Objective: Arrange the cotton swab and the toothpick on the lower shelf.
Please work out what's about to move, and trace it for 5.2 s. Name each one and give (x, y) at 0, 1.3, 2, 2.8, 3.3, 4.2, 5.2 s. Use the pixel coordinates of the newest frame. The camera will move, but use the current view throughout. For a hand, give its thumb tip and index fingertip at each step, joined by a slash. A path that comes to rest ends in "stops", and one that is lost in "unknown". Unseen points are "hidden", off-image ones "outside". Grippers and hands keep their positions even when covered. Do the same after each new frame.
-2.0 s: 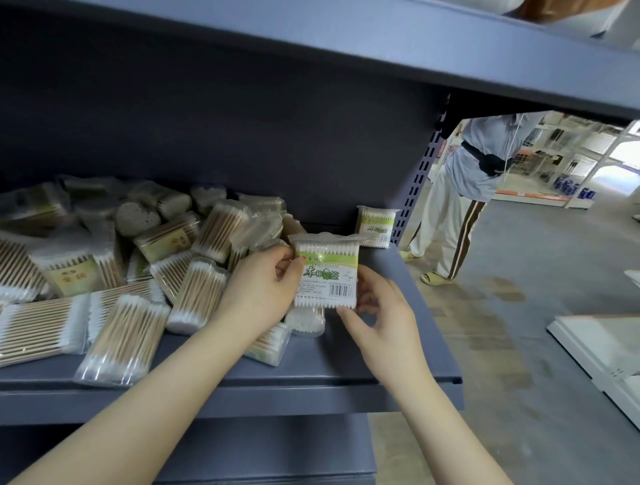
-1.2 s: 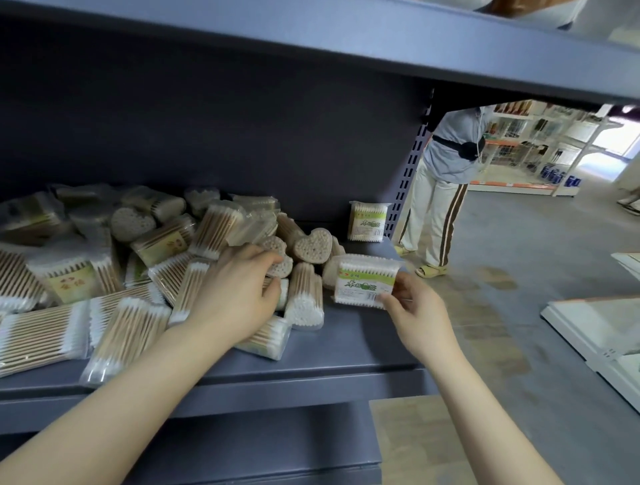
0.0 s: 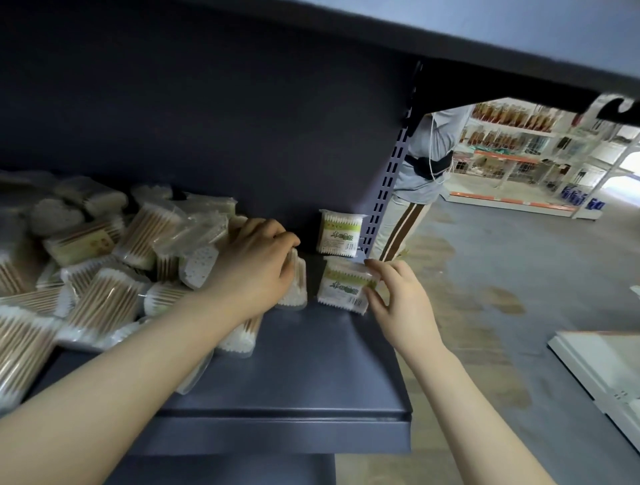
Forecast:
green-label cotton swab bag: (346, 285) (339, 239) stops
green-label cotton swab bag: (190, 235) (190, 235) (190, 235) (190, 235) (190, 235) hidden (166, 226)
left hand: (292, 252)/(296, 235) (303, 247)/(294, 243) (288, 220)/(281, 215) (117, 261)/(133, 233) (99, 278)/(126, 249) (99, 270)/(142, 208) (106, 269)/(140, 207)
right hand: (366, 288)/(364, 261) (352, 259)/(349, 224) (347, 249)/(339, 211) (268, 258)/(256, 243) (186, 238)/(195, 200) (150, 259)/(201, 192) (145, 260)/(176, 191)

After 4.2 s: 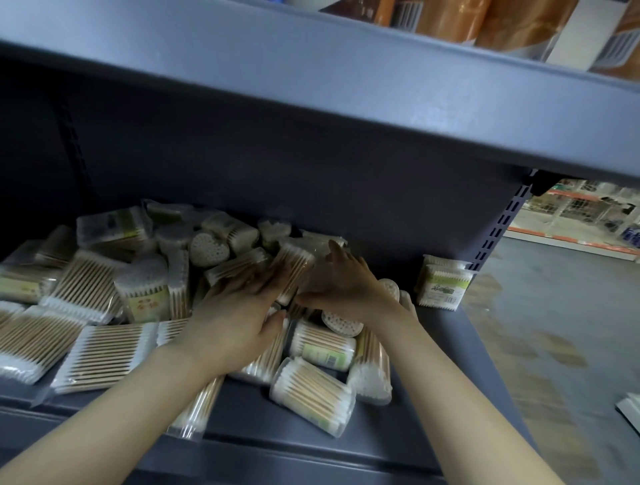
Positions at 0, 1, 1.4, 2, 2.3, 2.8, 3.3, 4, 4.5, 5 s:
green-label cotton swab bag: hidden (310, 269) (309, 270) (347, 266) (386, 291) (459, 337) (504, 357) (491, 358) (497, 324) (488, 324)
left hand: (281, 313)/(293, 251) (285, 312)/(291, 250) (283, 312)/(287, 253) (291, 304)/(290, 283) (311, 324)/(318, 312) (426, 371)/(390, 340) (478, 368)/(451, 329) (438, 343)/(438, 318) (456, 362)/(427, 351) (455, 342)/(435, 318)
right hand: (292, 298)/(328, 235) (291, 300)/(316, 236) (293, 301)/(314, 241) (340, 288)/(353, 232) (385, 302)/(391, 256) (476, 333)/(458, 297) (527, 346)/(493, 311) (481, 338)/(476, 327) (500, 299)/(507, 292) (491, 296)/(507, 291)

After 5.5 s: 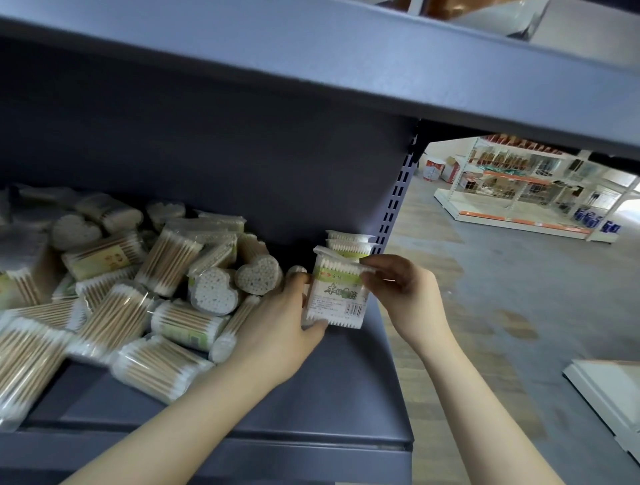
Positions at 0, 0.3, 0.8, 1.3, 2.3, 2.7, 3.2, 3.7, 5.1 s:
green-label cotton swab bag: (338, 290) (350, 294) (357, 296) (345, 276) (345, 269) (342, 267) (344, 260) stops
left hand: (326, 310)/(312, 277) (310, 306)/(307, 271) (313, 303)/(318, 270) (308, 290)/(301, 276) (309, 286)/(295, 283) (280, 275)/(273, 267) (175, 262)/(166, 254) (174, 276)/(173, 254) (144, 250)/(183, 220)
right hand: (363, 276)/(358, 262) (372, 281)/(367, 275) (375, 306)/(370, 281) (362, 301)/(355, 258) (359, 291)/(356, 253) (353, 292)/(353, 250) (283, 254)/(275, 240) (239, 242)/(241, 237) (175, 288)/(210, 254)

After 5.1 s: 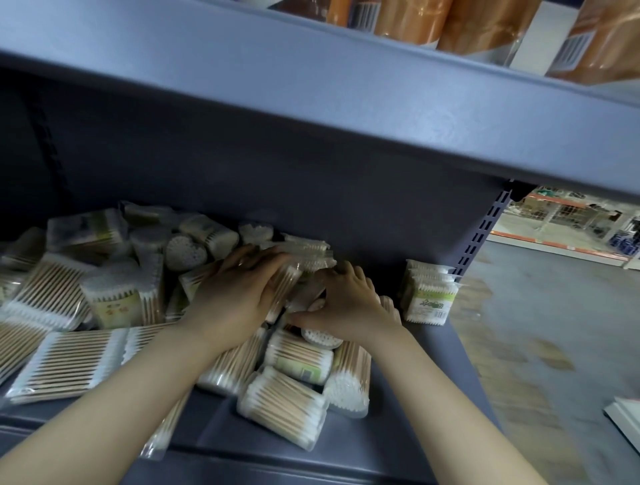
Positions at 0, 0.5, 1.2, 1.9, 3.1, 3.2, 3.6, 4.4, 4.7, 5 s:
green-label cotton swab bag: (305, 293) (305, 292) (362, 299) (454, 354) (459, 349) (458, 349) (456, 346) (449, 345) (442, 342) (437, 326)
left hand: (272, 282)/(289, 248) (276, 283)/(293, 250) (313, 309)/(313, 305) (390, 346)/(385, 324) (461, 380)/(434, 338) (463, 380)/(435, 340) (444, 366)/(429, 329) (395, 341)/(401, 315) (395, 343)/(399, 316) (393, 337)/(387, 328)
right hand: (284, 316)/(306, 281) (291, 302)/(310, 261) (380, 324)/(375, 282) (488, 380)/(462, 343) (490, 338)/(481, 321) (491, 334)/(478, 321) (488, 337)/(482, 319) (473, 343)/(484, 327) (462, 360)/(451, 316) (461, 345)/(448, 302)

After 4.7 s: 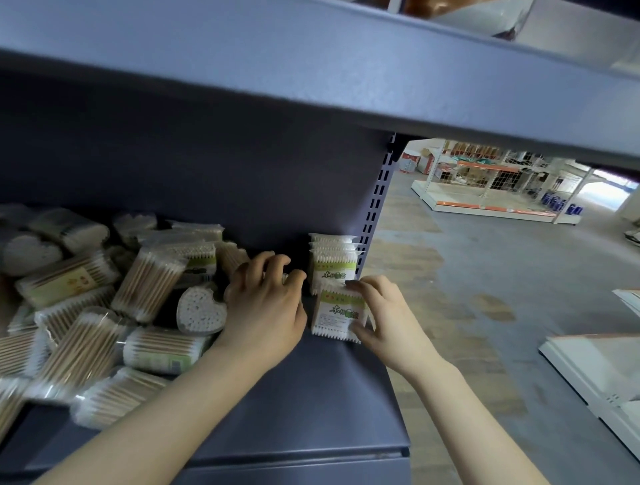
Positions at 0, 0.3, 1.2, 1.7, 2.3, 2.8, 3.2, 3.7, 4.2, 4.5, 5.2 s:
green-label cotton swab bag: (339, 311) (337, 295) (329, 281) (328, 281) (332, 278) stops
green-label cotton swab bag: (182, 250) (182, 250) (182, 250) (182, 250) (182, 250) (182, 250) (182, 250) (182, 250) (192, 248) (196, 249) (210, 237)
left hand: (286, 319)/(289, 291) (285, 314)/(279, 305) (288, 318)/(281, 307) (290, 300)/(279, 294) (189, 303)/(191, 285) (90, 321)/(106, 298) (121, 305)/(140, 280) (160, 287)/(175, 253) (156, 287)/(167, 265) (157, 288)/(166, 266) (162, 280)/(174, 266)
right hand: (358, 325)/(345, 284) (360, 311)/(345, 270) (353, 304)/(332, 257) (349, 297)/(332, 254) (288, 288)/(274, 267) (234, 279)/(228, 261) (217, 245)/(212, 227) (219, 257)/(210, 230) (211, 253)/(204, 234) (215, 252)/(215, 231) (232, 230)/(236, 214)

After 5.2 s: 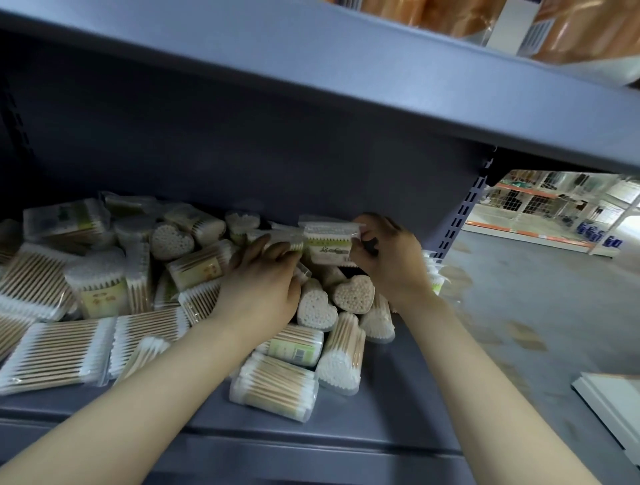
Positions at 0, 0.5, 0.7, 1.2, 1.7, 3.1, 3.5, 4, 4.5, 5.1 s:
green-label cotton swab bag: (329, 242) (397, 261) (412, 282) (450, 317) (462, 325) (433, 304) (431, 302) stops
left hand: (295, 277)/(291, 265) (348, 293)/(342, 274) (384, 315)/(363, 293) (426, 353)/(406, 312) (423, 353)/(408, 329) (383, 308)/(384, 283) (371, 317)/(372, 302) (379, 302)/(369, 296) (330, 278)/(318, 266) (263, 274)/(253, 274)
right hand: (354, 238)/(353, 223) (426, 251)/(419, 232) (439, 269)/(435, 254) (472, 304)/(462, 288) (474, 308)/(473, 298) (436, 320)/(438, 287) (434, 316)/(437, 277) (428, 317)/(423, 273) (396, 288)/(391, 252) (318, 250)/(310, 231)

